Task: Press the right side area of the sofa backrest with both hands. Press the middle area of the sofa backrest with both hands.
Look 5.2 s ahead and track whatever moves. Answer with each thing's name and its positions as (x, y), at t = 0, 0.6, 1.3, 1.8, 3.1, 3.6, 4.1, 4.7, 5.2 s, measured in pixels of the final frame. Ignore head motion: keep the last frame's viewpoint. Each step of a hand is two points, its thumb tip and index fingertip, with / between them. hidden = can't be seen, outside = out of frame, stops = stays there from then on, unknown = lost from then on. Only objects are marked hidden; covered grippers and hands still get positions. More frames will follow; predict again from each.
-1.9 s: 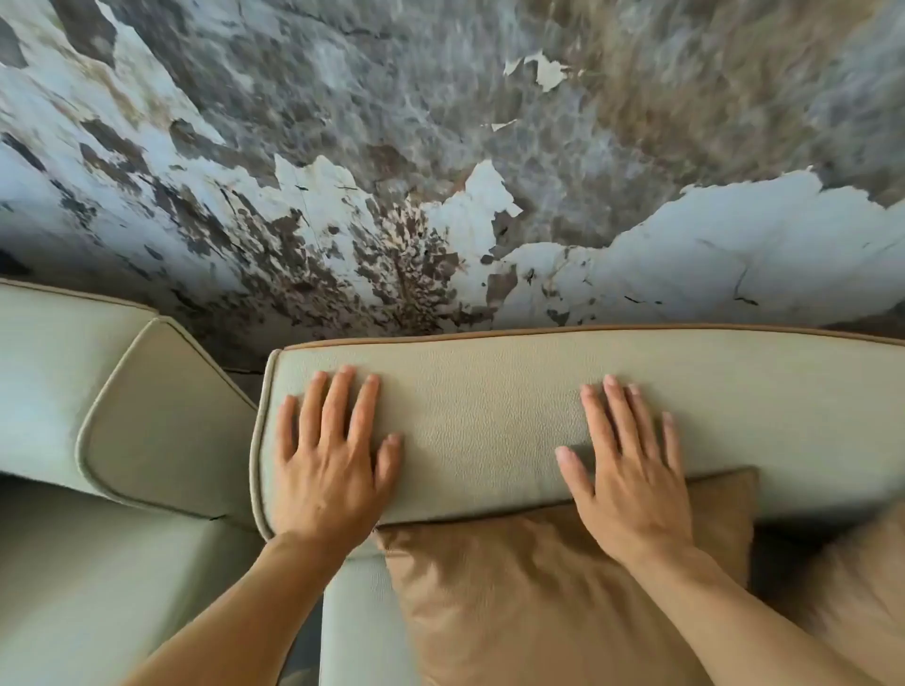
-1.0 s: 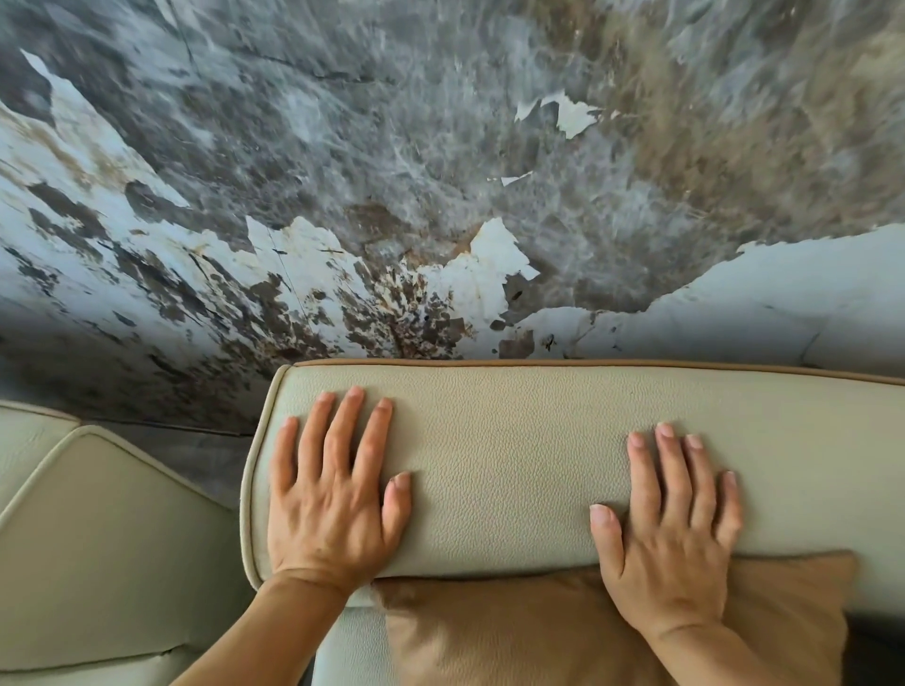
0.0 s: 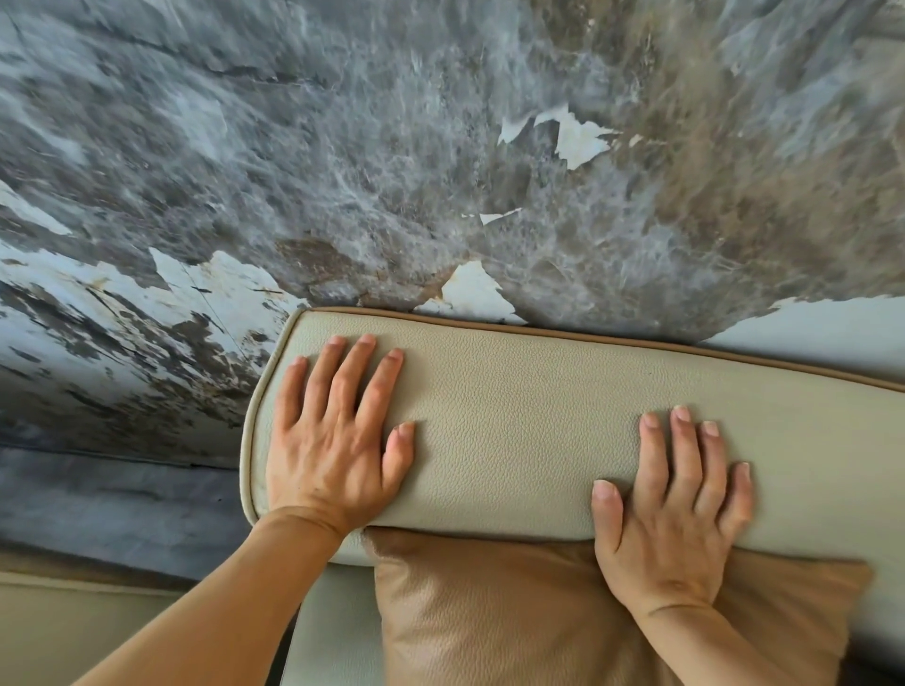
beige sofa section with rounded end and brown cushions: (580, 516) (536, 533) stops
left hand: (404, 412)/(382, 349) (412, 400)/(391, 339) (366, 489)/(358, 385) unknown
right hand: (607, 467)/(660, 411) (610, 455)/(661, 401) (623, 576)/(692, 469) unknown

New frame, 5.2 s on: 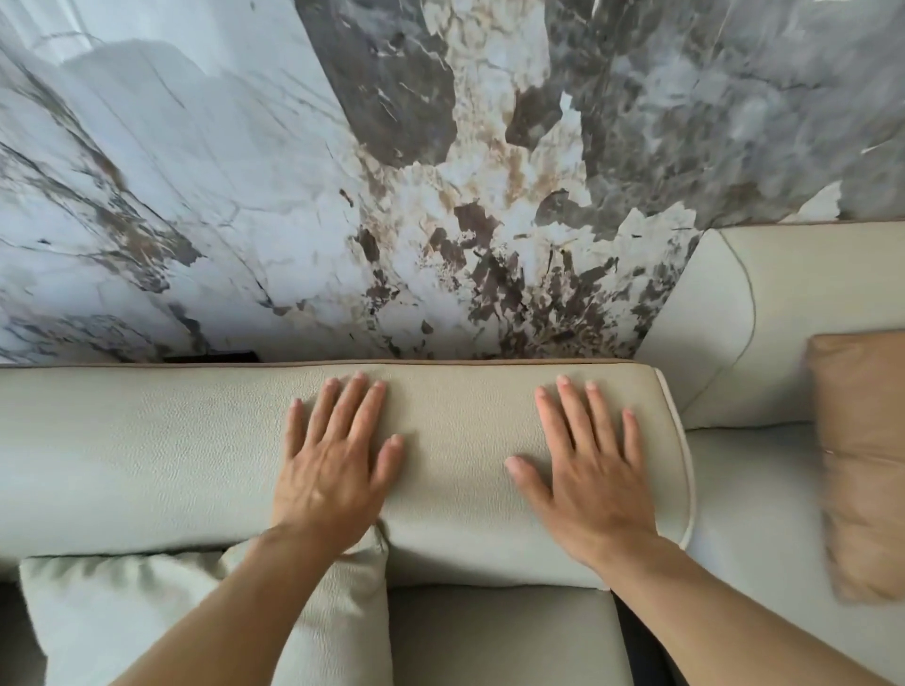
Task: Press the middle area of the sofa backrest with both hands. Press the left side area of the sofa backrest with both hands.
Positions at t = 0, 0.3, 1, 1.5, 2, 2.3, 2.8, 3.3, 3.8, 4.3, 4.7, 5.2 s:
beige sofa section with curved armrest: (269, 530) (297, 508) (318, 443) (318, 405) (322, 377) (306, 371) (205, 578) stops
left hand: (396, 437)/(376, 382) (396, 427)/(377, 380) (398, 370)/(374, 330) (399, 330)/(373, 297) (394, 307)/(370, 276) (395, 304)/(371, 276) (398, 303)/(373, 277) (395, 314)/(366, 280) outside unknown
right hand: (514, 454)/(546, 385) (511, 452)/(543, 390) (505, 382)/(528, 331) (494, 332)/(514, 293) (486, 301)/(503, 265) (484, 297)/(502, 260) (484, 299)/(501, 261) (486, 311)/(500, 267) (370, 285)/(422, 188) unknown

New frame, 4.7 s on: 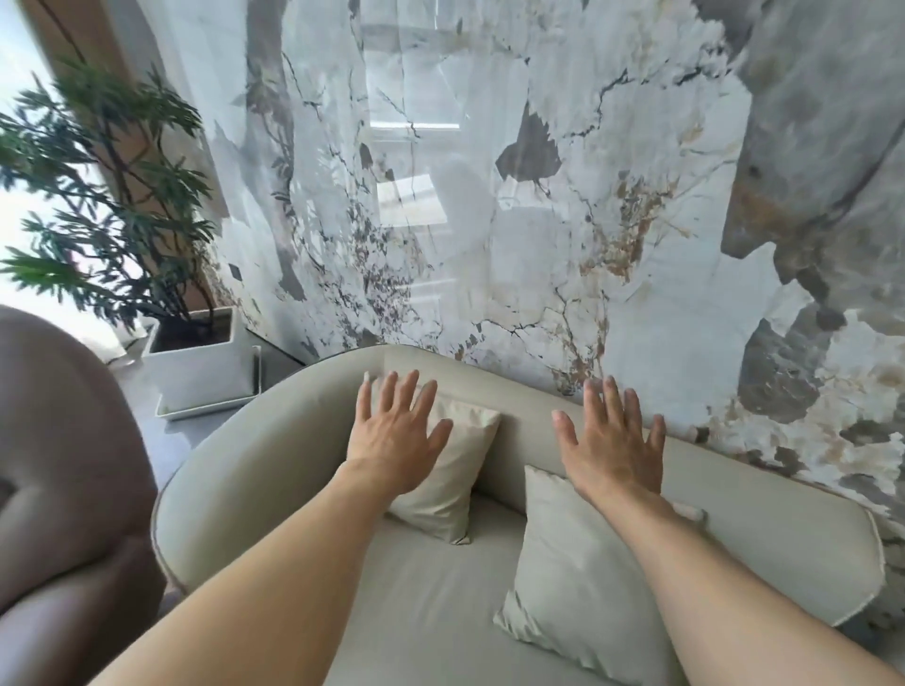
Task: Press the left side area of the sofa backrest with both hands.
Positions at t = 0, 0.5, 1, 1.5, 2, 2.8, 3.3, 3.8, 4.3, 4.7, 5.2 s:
beige sofa section with curved armrest: (481, 566) (481, 566) (481, 566) (481, 566) (481, 566) (502, 566) (511, 559) (517, 547) (520, 538) (512, 564) (512, 564)
left hand: (449, 413)/(431, 372) (365, 380)/(355, 349) (308, 347)/(312, 321) (339, 327)/(344, 301) (374, 336)/(383, 318) (394, 377)/(398, 359) (398, 373)/(403, 354) (411, 362)/(416, 344) (419, 354)/(425, 337) (420, 353)/(425, 338) (404, 343)/(411, 332)
right hand: (565, 409)/(596, 375) (459, 374)/(489, 348) (371, 348)/(410, 329) (406, 333)/(440, 319) (413, 348)/(446, 340) (421, 389)/(443, 375) (428, 386)/(449, 372) (438, 374)/(459, 362) (446, 367)/(466, 355) (445, 366)/(466, 355) (435, 360)/(454, 352)

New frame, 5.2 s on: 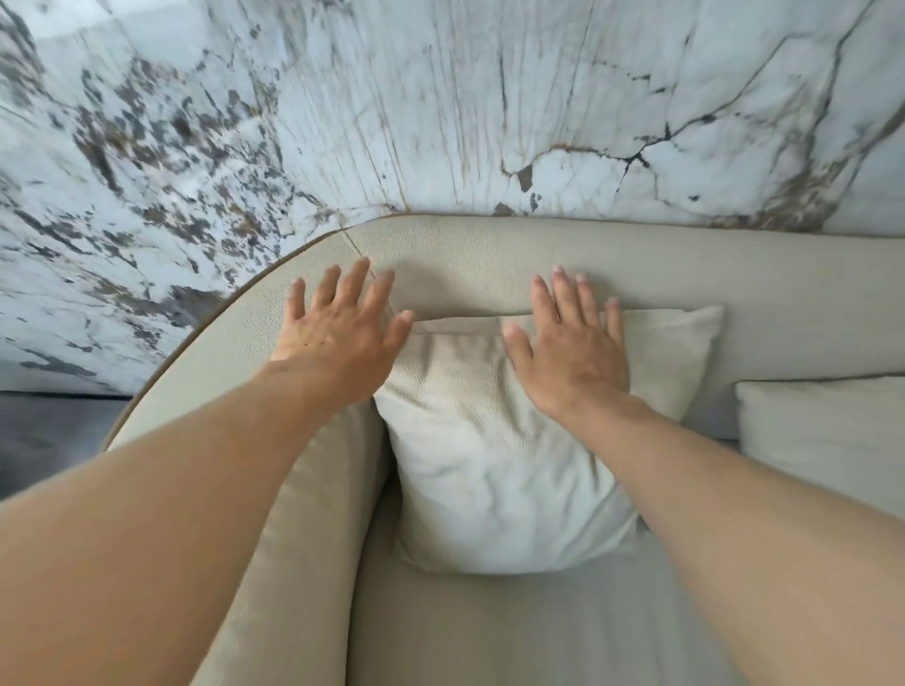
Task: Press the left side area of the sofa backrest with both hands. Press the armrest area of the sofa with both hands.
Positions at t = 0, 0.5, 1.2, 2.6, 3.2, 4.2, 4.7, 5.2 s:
beige sofa section with curved armrest: (651, 495) (651, 495) (651, 495) (651, 495) (651, 495) (651, 495) (215, 477) (326, 473)
left hand: (404, 311)/(385, 264) (58, 450)/(68, 293) unknown
right hand: (517, 320)/(544, 271) (566, 444)/(628, 320) outside unknown

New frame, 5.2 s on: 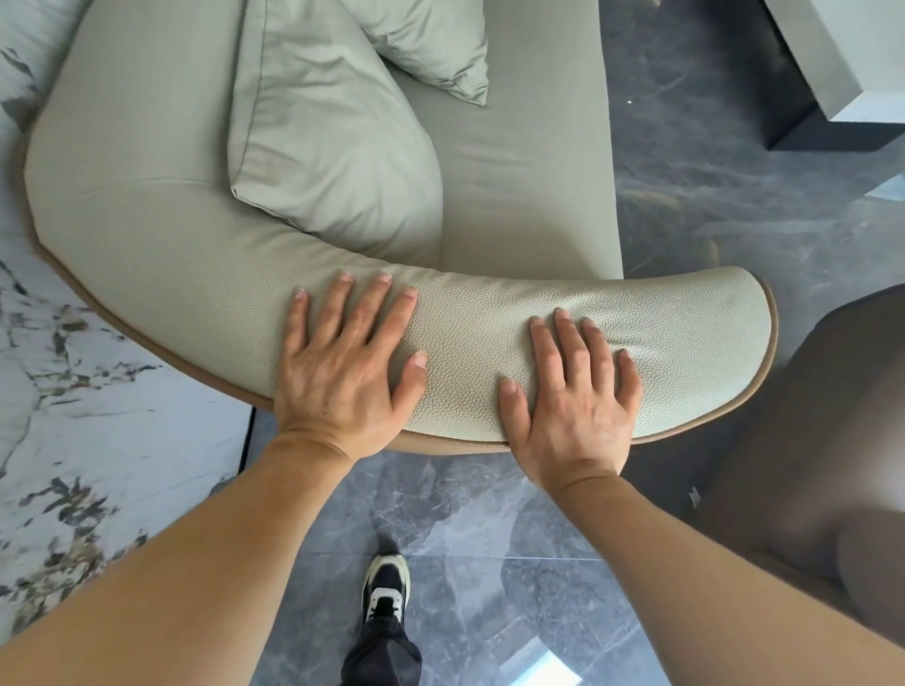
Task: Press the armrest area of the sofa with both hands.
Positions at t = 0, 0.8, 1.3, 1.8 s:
beige sofa section with curved armrest: (417, 177) (458, 75) (460, 14) (460, 14)
left hand: (413, 353)/(399, 291) (425, 260)/(413, 204) (426, 261)/(415, 206) (431, 235)/(405, 185)
right hand: (508, 373)/(544, 320) (515, 278)/(546, 236) (515, 281)/(549, 237) (546, 249)/(581, 189)

